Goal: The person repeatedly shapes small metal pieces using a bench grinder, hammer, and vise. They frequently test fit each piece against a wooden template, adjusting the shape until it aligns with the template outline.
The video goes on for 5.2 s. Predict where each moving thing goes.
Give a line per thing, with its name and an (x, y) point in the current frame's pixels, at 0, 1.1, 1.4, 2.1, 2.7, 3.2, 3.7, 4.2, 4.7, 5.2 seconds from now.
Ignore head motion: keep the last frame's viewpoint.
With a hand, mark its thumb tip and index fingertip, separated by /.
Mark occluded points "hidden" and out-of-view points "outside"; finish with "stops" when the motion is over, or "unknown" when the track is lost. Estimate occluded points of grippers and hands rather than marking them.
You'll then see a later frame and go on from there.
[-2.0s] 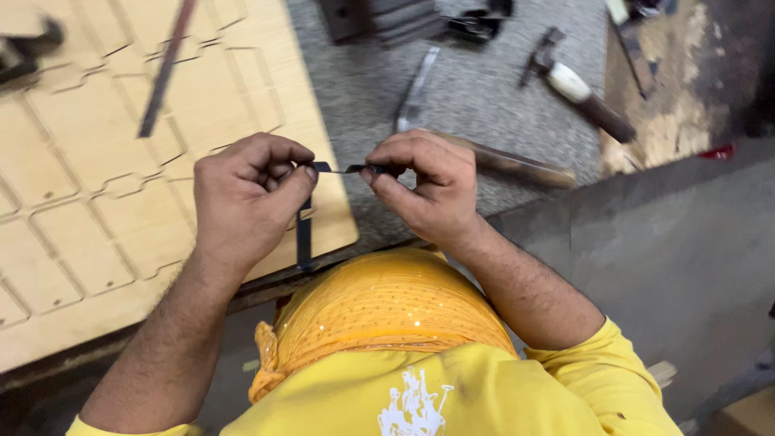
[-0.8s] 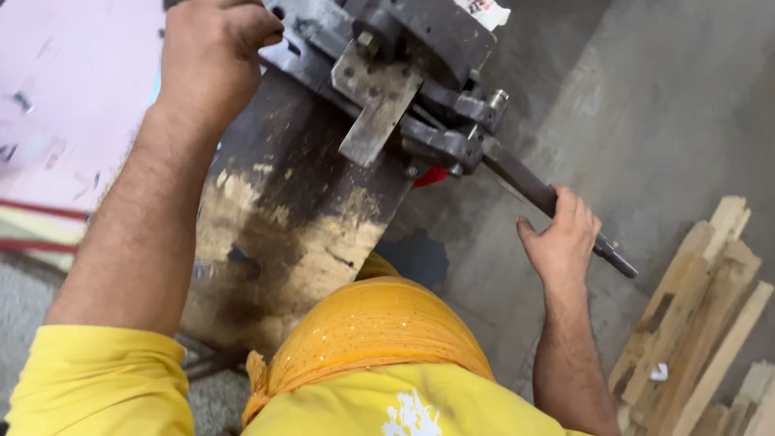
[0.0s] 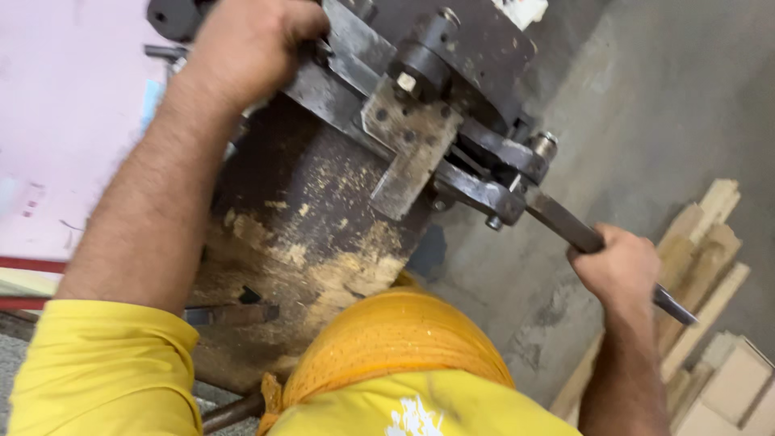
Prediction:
bent steel strip: hidden (327, 21) (286, 201) outside outside outside outside outside outside outside
metal cutter lever handle: (605, 252) (605, 244) (584, 241) (597, 247) (609, 252) stops
left hand: (286, 47)/(321, 30) (290, 14)/(317, 12) (263, 188)/(266, 189) outside outside outside outside outside outside outside
right hand: (577, 245)/(584, 238) (572, 246)/(581, 236) (539, 234)/(569, 207) outside outside outside outside outside stops

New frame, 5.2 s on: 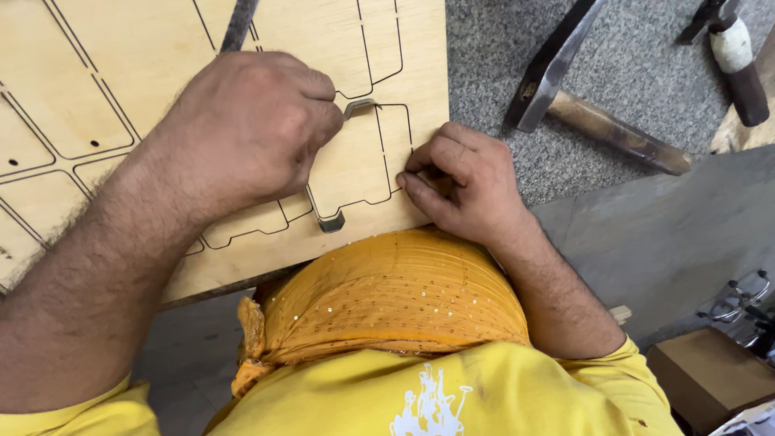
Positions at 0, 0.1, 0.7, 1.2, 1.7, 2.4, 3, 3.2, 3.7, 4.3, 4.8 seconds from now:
bent steel strip: (310, 188) (310, 189) (306, 176) (299, 165) (420, 176) (735, 151) (760, 161) (766, 239) outside outside outside
left hand: (310, 128)/(313, 130) (311, 129)/(314, 131) (321, 119)/(328, 115) (323, 110)/(326, 97) (422, 172)/(422, 159) (689, 209)/(704, 150) (751, 158)/outside (761, 196)/(764, 186) outside outside outside
right hand: (406, 177)/(417, 169) (404, 176)/(416, 168) (410, 180)/(420, 165) (442, 205)/(451, 193) (504, 211)/(516, 197) (691, 141)/(669, 150) outside outside outside outside outside

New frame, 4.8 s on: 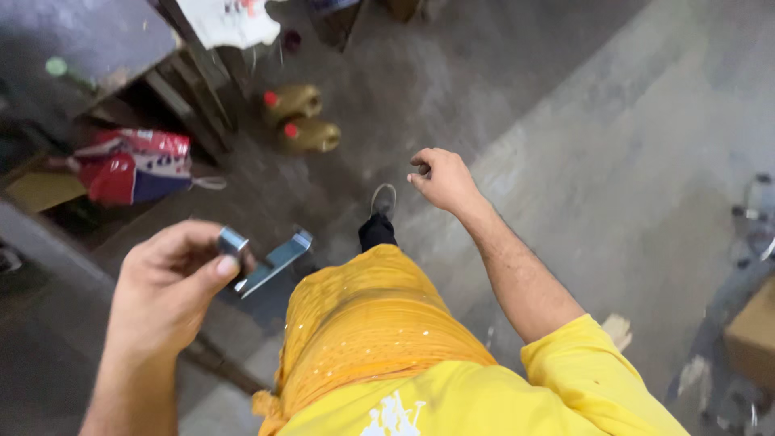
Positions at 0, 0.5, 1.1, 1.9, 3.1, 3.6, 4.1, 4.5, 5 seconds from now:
bent steel strip: (260, 266) (327, 108) outside outside outside outside outside stops
left hand: (235, 259)/(235, 242) (299, 82)/(298, 76) outside outside outside outside outside stops
right hand: (410, 178)/(414, 163) outside outside outside outside outside outside stops

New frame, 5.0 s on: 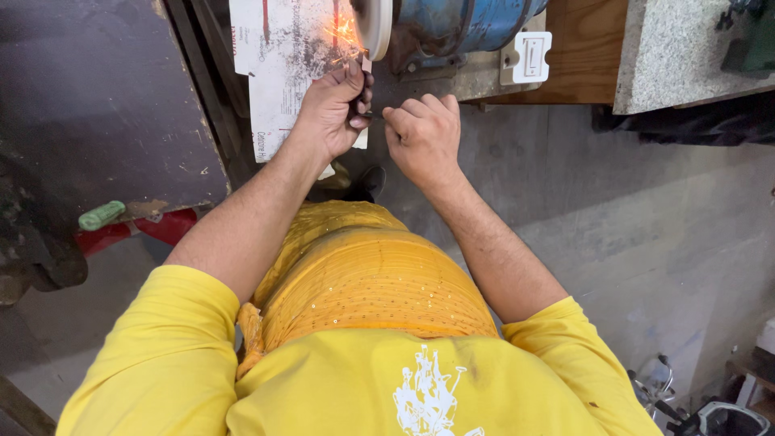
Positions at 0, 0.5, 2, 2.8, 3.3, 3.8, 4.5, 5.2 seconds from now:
bent steel strip: (366, 99) (366, 98) (366, 99) (367, 100) (366, 101) (367, 102) (368, 101) (382, 172)
left hand: (354, 61)/(362, 81) (356, 61)/(362, 81) (357, 62)/(363, 82) (358, 61)/(365, 83) (357, 62)/(365, 83) (358, 64)/(366, 84) (359, 62)/(367, 82) (369, 171)/(372, 162)
right hand: (388, 120)/(387, 117) (388, 119)/(389, 119) (389, 121)/(390, 120) (388, 117)/(392, 122) (387, 117)/(392, 123) (389, 118)/(393, 123) (390, 117)/(393, 122) (399, 174)/(392, 167)

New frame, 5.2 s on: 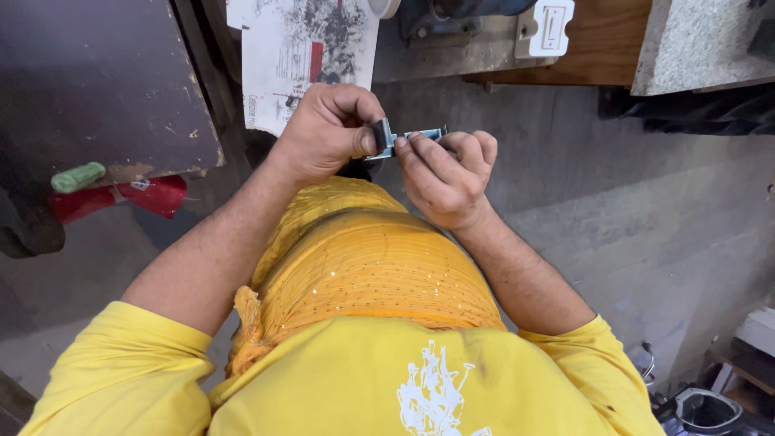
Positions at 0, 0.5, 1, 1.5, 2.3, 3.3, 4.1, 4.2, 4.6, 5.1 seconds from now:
bent steel strip: (387, 144) (372, 130) (373, 71) (374, 68) (378, 68) (380, 70) (379, 94) (379, 93) (382, 85) (382, 82)
left hand: (374, 142)/(377, 132) (370, 108)/(368, 108) (362, 29)/(366, 48) (367, 31)/(372, 49) (372, 29)/(377, 50) (374, 27)/(380, 50) (375, 60)/(375, 70) (377, 57)/(377, 68) (378, 51)/(379, 60) (377, 51)/(376, 58)
right hand: (405, 147)/(400, 139) (394, 139)/(392, 137) (399, 91)/(401, 87) (402, 89)/(406, 87) (406, 90)/(411, 88) (408, 89)/(413, 89) (402, 110)/(400, 105) (403, 107)/(401, 102) (408, 98)/(406, 93) (408, 94)/(406, 88)

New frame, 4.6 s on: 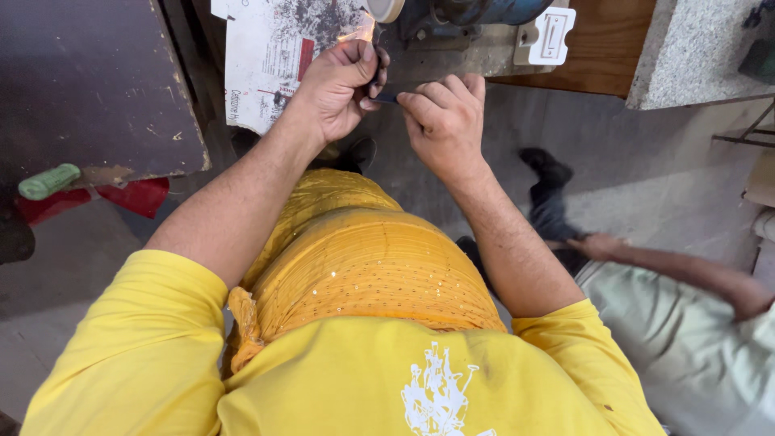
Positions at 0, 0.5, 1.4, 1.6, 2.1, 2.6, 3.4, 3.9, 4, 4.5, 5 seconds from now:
bent steel strip: (378, 90) (378, 86) (379, 92) (380, 88) (378, 92) (385, 79) (406, 71) (408, 71) (410, 72) (416, 110) (400, 148)
left hand: (375, 53)/(376, 62) (374, 52)/(372, 59) (372, 55)/(376, 64) (372, 50)/(376, 61) (370, 49)/(375, 63) (375, 46)/(381, 54) (382, 46)/(394, 46) (380, 42)/(392, 44) (379, 44)/(392, 46) (391, 82)/(406, 78) (380, 131)/(394, 128)
right hand: (404, 104)/(402, 100) (404, 100)/(403, 95) (406, 105)/(406, 101) (406, 102)/(406, 100) (406, 105)/(404, 101) (417, 90)/(415, 83) (439, 64)/(435, 59) (441, 66)/(439, 59) (443, 67)/(440, 62) (462, 107)/(461, 104) (459, 163)/(453, 155)

